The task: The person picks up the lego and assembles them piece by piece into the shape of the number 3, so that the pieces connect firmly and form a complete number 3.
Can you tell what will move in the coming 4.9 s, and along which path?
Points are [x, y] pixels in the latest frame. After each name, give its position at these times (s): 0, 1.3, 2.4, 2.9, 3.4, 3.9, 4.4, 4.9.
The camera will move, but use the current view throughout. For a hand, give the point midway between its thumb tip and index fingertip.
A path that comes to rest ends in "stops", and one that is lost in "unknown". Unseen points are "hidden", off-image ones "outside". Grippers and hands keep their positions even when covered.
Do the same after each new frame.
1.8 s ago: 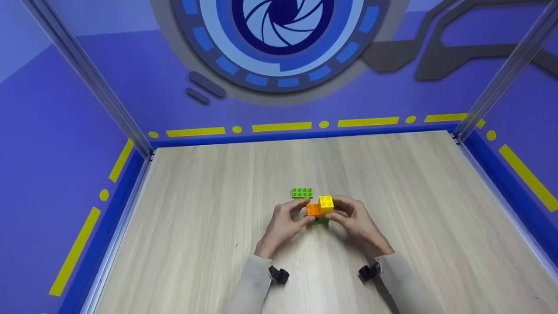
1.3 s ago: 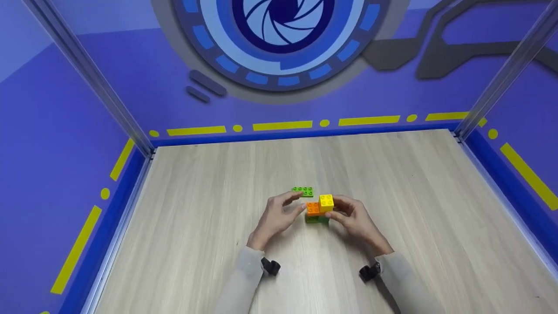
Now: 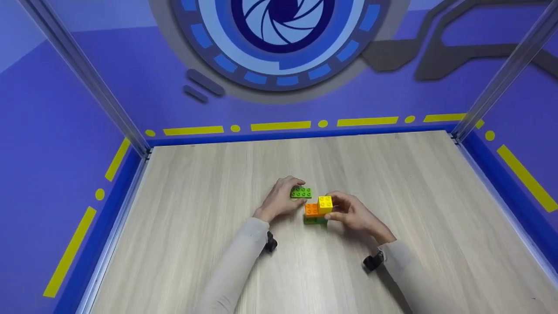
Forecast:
light green flat lego plate: [301, 193] [301, 193] [303, 189] [306, 185] [309, 184] [313, 188] [318, 194] [320, 197]
left hand: [308, 195] [309, 194] [311, 192] [314, 189] [317, 188] [321, 192] [326, 198] [327, 201]

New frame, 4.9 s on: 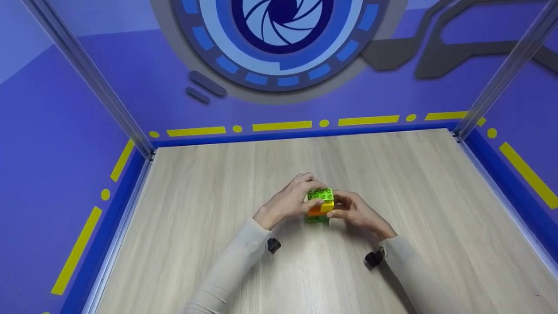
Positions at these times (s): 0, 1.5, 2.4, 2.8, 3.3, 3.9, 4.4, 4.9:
left hand: [328, 199] [331, 202] [330, 202] [331, 202] [323, 201] [318, 212] stops

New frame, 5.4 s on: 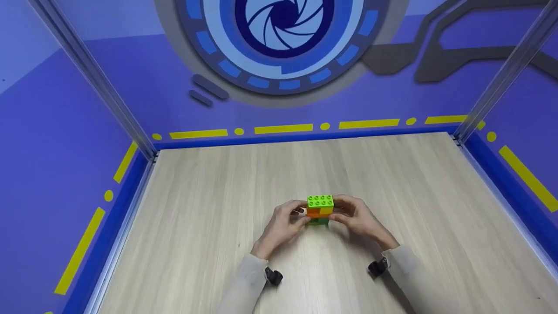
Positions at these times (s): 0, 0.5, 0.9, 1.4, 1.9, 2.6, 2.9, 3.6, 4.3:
light green flat lego plate: [320, 201] [315, 199] [312, 196] [311, 190] [308, 181] [306, 171] [305, 168] [303, 172] [304, 177]
yellow, orange and green lego stack: [319, 214] [314, 212] [312, 212] [310, 208] [309, 202] [309, 193] stops
left hand: [313, 215] [308, 213] [306, 212] [305, 208] [303, 202] [302, 195] stops
right hand: [330, 212] [324, 210] [322, 209] [321, 206] [319, 199] [318, 189] [318, 184] [318, 186] [318, 190]

